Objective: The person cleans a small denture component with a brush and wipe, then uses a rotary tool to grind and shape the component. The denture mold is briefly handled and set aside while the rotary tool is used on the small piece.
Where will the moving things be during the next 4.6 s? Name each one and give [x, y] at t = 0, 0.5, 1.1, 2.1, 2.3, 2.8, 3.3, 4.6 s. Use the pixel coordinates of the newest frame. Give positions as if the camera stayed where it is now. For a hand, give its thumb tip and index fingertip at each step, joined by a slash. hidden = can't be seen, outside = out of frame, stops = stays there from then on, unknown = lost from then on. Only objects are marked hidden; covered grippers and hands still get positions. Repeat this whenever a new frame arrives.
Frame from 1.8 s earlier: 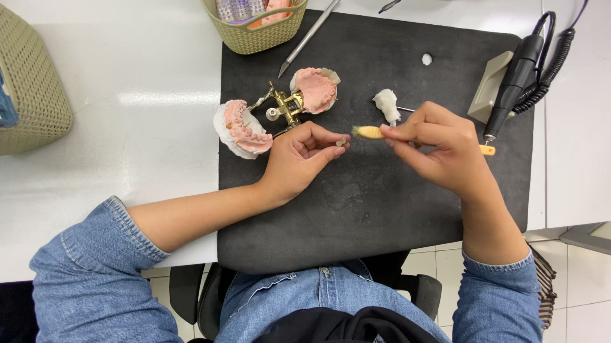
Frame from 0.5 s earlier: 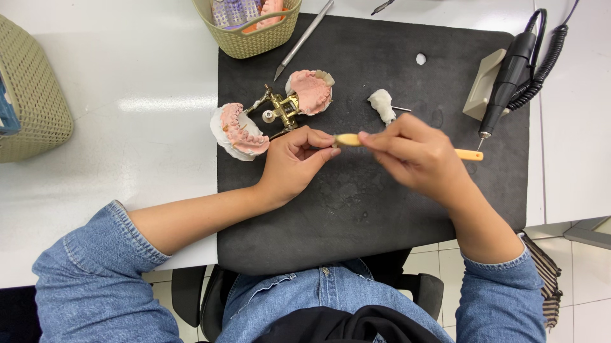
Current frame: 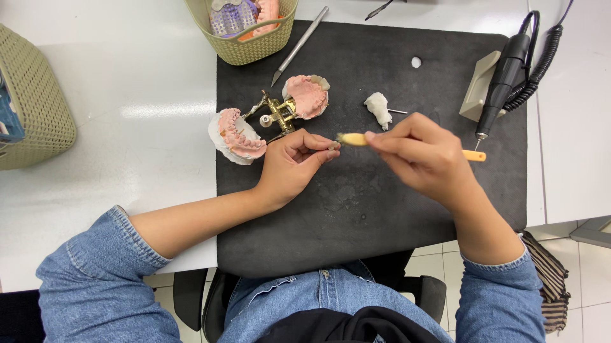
yellow toothbrush: [412, 148] [414, 148] [417, 138] [505, 137] [504, 133] [494, 136] [472, 147] [472, 147]
crumpled white wipe: [378, 109] [378, 109] [378, 109] [378, 109] [378, 109] [378, 109] [377, 111] [383, 138]
small denture piece: [335, 146] [331, 146] [331, 148] [334, 151] [336, 153] [333, 154] [334, 157] [332, 161]
right hand: [375, 148]/[370, 138] [372, 150]/[367, 141] [369, 134]/[370, 128] [382, 148]/[383, 144] [381, 141]/[387, 139] [381, 152]/[383, 147] [389, 116]/[396, 110] [387, 124]/[378, 124]

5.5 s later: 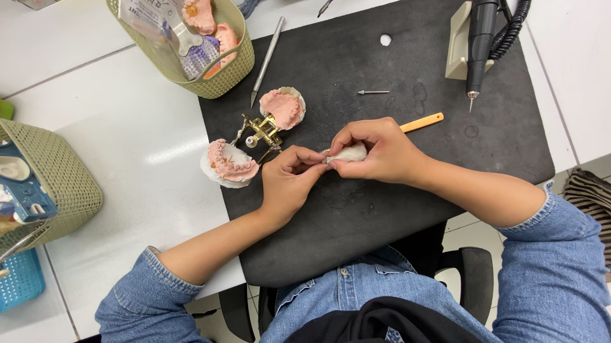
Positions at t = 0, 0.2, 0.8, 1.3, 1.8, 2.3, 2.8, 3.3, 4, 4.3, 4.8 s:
yellow toothbrush: [401, 129] [401, 129] [401, 129] [401, 129] [401, 129] [401, 129] [401, 129] [401, 129] [401, 129] [385, 136] [393, 137]
crumpled white wipe: [349, 154] [353, 152] [354, 153] [357, 152] [355, 157] [355, 159] [356, 153] [360, 153] [373, 123] [343, 122] [343, 122]
left hand: [325, 164]/[322, 157] [327, 165]/[323, 160] [326, 169]/[325, 165] [327, 165]/[325, 155] [333, 171]/[327, 164] [334, 172]/[327, 166] [330, 169]/[324, 163] [331, 170]/[325, 162] [328, 165]/[325, 156] [323, 159]/[324, 149] [320, 159]/[323, 145]
right hand: [338, 165]/[337, 154] [337, 164]/[338, 154] [337, 163]/[337, 159] [342, 160]/[337, 158] [340, 168]/[337, 162] [342, 169]/[339, 161] [340, 161]/[334, 160] [348, 165]/[339, 161] [353, 127]/[353, 118] [348, 167]/[336, 154] [356, 158]/[342, 150]

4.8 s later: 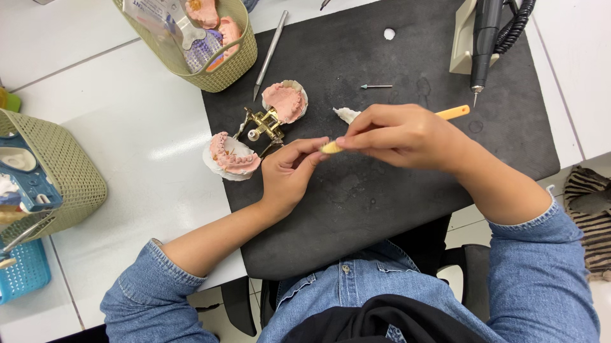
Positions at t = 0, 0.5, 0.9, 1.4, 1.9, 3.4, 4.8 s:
yellow toothbrush: [395, 129] [411, 116] [399, 125] [412, 110] [417, 105] [388, 129] [396, 122]
right hand: [357, 153]/[343, 144] [367, 145]/[351, 139] [365, 146]/[350, 140] [370, 134]/[356, 125] [365, 135]/[356, 127] [357, 158]/[345, 152] [359, 154]/[347, 148]

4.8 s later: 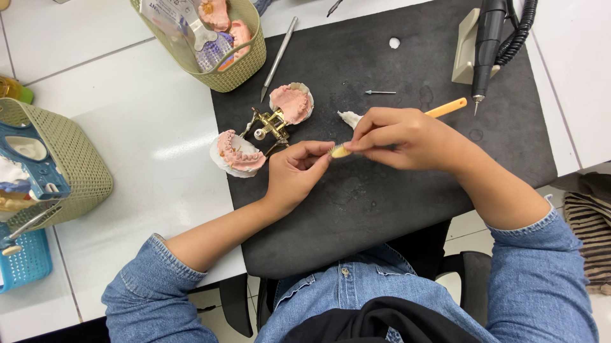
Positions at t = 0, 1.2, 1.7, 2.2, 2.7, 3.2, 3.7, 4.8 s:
yellow toothbrush: [399, 128] [410, 117] [385, 115] [344, 102] stops
small denture piece: [329, 154] [331, 147] [334, 150] [329, 144] [311, 92] [280, 80] [281, 85] hidden
left hand: [328, 157]/[332, 145] [327, 154]/[331, 143] [328, 157]/[331, 146] [327, 150]/[332, 144] [341, 161]/[350, 155] [343, 161]/[354, 155] [344, 161]/[355, 155] [254, 147]/[186, 117]
right hand: [364, 156]/[353, 149] [366, 139]/[354, 130] [358, 147]/[348, 126] [339, 154]/[336, 145] [324, 100]/[318, 88] [292, 84]/[281, 72] [291, 94]/[284, 83] [299, 127]/[290, 91]

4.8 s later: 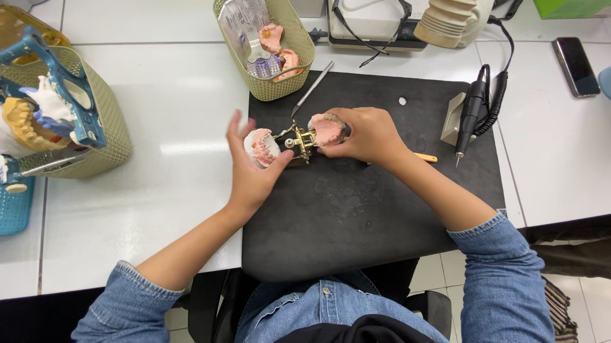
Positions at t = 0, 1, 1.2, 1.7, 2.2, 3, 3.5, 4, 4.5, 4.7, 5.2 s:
pink denture molds on brass articulator: [300, 141] [295, 174] [294, 174] [293, 176] [294, 174] stops
left hand: [287, 152]/[235, 110] [293, 235]/[250, 192] [297, 238]/[258, 204] [304, 243]/[271, 219] [287, 220]/[243, 161] [294, 217]/[254, 163] [309, 236]/[282, 211] [310, 235]/[281, 208] [307, 224]/[273, 184] stops
right hand: [325, 147]/[326, 117] [320, 185]/[330, 140] [321, 183]/[329, 142] [321, 183]/[326, 140] [320, 185]/[322, 140] [320, 181]/[321, 137] stops

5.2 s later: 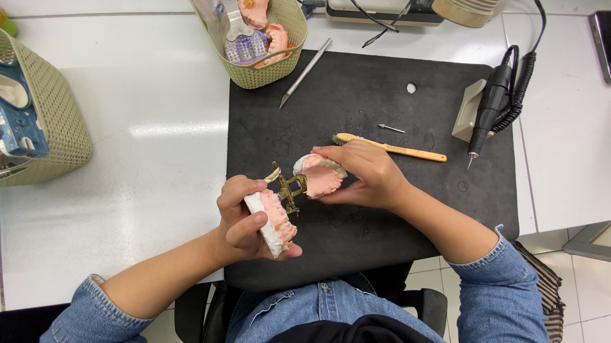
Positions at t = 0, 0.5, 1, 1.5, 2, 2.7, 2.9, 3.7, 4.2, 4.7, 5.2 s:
small denture piece: hidden hidden hidden [323, 144] [341, 134] [343, 174] [349, 193] [349, 172] [353, 171] [349, 171] [331, 177]
pink denture molds on brass articulator: [287, 189] [287, 186] [292, 174] [291, 171] [278, 142] [266, 142] [263, 134] stops
black rotary tool: [490, 108] [490, 108] [490, 108] [490, 108] [490, 108] [490, 108] [490, 108] [490, 108] [499, 98] [585, 128] [443, 161]
left hand: [300, 252]/[262, 217] [304, 245]/[267, 212] [310, 224]/[287, 203] [308, 216]/[283, 195] [291, 177]/[245, 144] [255, 169]/[212, 113] [276, 180]/[266, 141] [345, 174]/[352, 164] [349, 172]/[353, 162] [342, 176]/[348, 160] [327, 184]/[333, 166]
right hand: [321, 196]/[318, 149] [318, 194]/[313, 148] [322, 172]/[313, 143] [326, 150]/[327, 138] [346, 140]/[349, 128] [347, 185]/[346, 166] [352, 203]/[352, 183] [477, 127]/[503, 118] [482, 112]/[500, 134] [585, 128]/[556, 134] [399, 184]/[395, 161]

